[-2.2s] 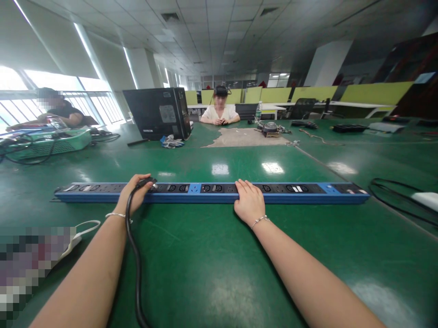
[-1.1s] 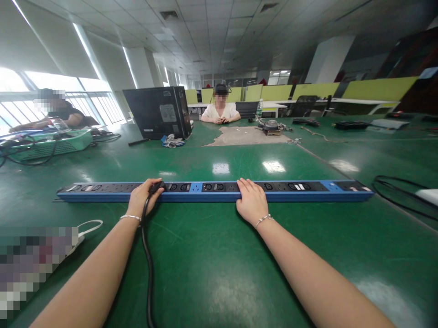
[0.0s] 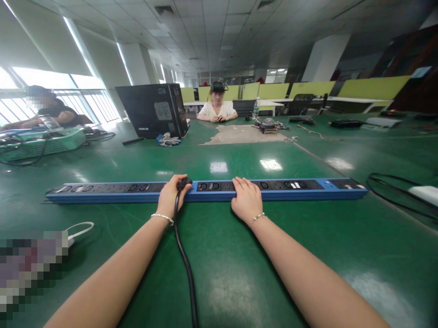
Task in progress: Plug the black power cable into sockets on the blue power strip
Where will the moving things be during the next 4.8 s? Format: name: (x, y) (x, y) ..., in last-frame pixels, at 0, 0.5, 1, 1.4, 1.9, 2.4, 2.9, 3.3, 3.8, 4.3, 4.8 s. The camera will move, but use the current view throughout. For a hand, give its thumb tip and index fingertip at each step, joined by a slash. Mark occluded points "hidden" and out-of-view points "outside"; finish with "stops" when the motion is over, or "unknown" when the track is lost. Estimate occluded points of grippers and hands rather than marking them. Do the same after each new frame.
black power cable with plug: (181, 251) (181, 251) (187, 265) (193, 264) (200, 262) (218, 249) (222, 251) (225, 249) (225, 248) (228, 249) (228, 251)
left hand: (191, 185)/(187, 177) (192, 187)/(189, 179) (194, 188)/(193, 179) (194, 187)/(193, 180) (205, 187)/(201, 176) (226, 181)/(224, 172) (230, 185)/(227, 177) (225, 186)/(227, 182) (219, 197)/(213, 179) (213, 199)/(206, 180) (213, 198)/(207, 180)
right hand: (236, 196)/(233, 180) (237, 196)/(233, 180) (237, 197)/(233, 181) (237, 196)/(233, 180) (237, 196)/(233, 180) (237, 196)/(233, 180) (237, 196)/(234, 179) (232, 195)/(225, 176) (224, 190)/(218, 184) (225, 190)/(220, 180) (225, 187)/(224, 180)

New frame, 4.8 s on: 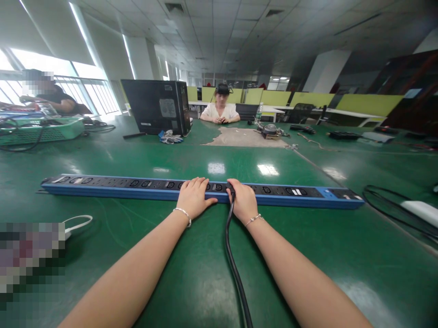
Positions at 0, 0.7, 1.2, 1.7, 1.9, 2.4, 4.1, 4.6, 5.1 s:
black power cable with plug: (229, 252) (286, 248) (303, 259) (295, 260) (294, 260) (304, 260) (365, 272) (362, 271) (357, 266)
right hand: (229, 189)/(227, 181) (274, 172)/(271, 165) (282, 185)/(278, 181) (280, 190)/(276, 183) (280, 190)/(276, 183) (291, 184)/(289, 180) (349, 188)/(346, 183) (328, 189)/(326, 187) (329, 192)/(328, 187)

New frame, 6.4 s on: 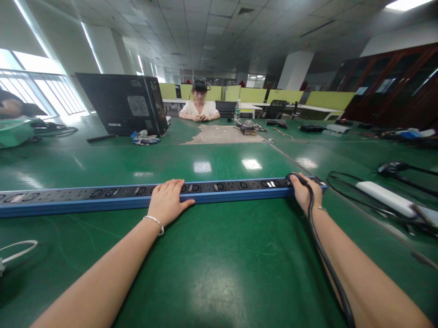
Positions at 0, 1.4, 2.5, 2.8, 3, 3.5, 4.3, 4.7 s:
black power cable with plug: (319, 246) (319, 249) (286, 251) (284, 249) (282, 249) (277, 250) (285, 251) (243, 254)
right hand: (293, 177)/(292, 174) (288, 180)/(288, 178) (260, 178)/(259, 173) (260, 178)/(260, 176) (258, 179)/(258, 175) (255, 183)/(256, 178) (265, 178)/(265, 173) (217, 180)/(216, 176)

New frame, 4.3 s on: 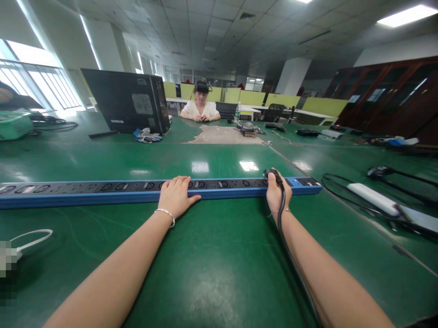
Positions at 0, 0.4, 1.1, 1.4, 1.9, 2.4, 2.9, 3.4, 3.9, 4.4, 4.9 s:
black power cable with plug: (284, 243) (246, 245) (239, 246) (239, 247) (238, 247) (228, 248) (225, 249) (222, 248) (225, 253) (228, 258) (228, 259)
left hand: (199, 195)/(190, 178) (199, 195)/(191, 178) (199, 196)/(192, 178) (199, 196)/(192, 178) (199, 195)/(192, 178) (199, 196)/(191, 178) (199, 195)/(191, 179) (200, 188)/(198, 178) (217, 182)/(216, 181) stops
right hand: (267, 176)/(266, 172) (223, 178)/(221, 174) (215, 178)/(216, 174) (215, 178)/(216, 174) (211, 179)/(213, 173) (210, 180)/(212, 176) (211, 183)/(213, 177) (213, 188)/(213, 176) (216, 197)/(212, 183) (222, 193)/(220, 182) (220, 191)/(217, 184)

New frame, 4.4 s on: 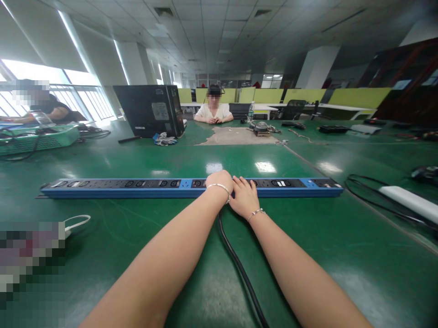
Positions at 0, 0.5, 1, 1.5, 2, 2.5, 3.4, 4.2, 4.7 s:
black power cable with plug: (233, 255) (232, 256) (241, 249) (177, 253) (176, 252) (180, 254) (174, 251) (144, 262) (145, 262)
left hand: (226, 182)/(225, 181) (224, 181)/(222, 179) (231, 149)/(227, 145) (182, 175)/(178, 177) (185, 178)/(182, 179) (189, 179)/(186, 178) (168, 154)/(162, 154) (151, 177)/(145, 178) (153, 179)/(148, 180)

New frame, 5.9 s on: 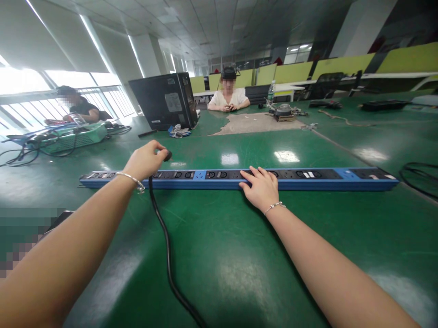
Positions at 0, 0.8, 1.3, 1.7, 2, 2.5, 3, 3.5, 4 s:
black power cable with plug: (168, 241) (183, 247) (187, 249) (189, 251) (187, 248) (186, 243) (206, 236) (219, 238) (223, 242)
left hand: (168, 155)/(166, 157) (200, 170)/(197, 172) (200, 171)/(198, 171) (202, 172)/(198, 172) (201, 172)/(198, 172) (201, 170)/(197, 172) (227, 164)/(224, 166) (236, 168)/(233, 175) (238, 170)/(233, 171)

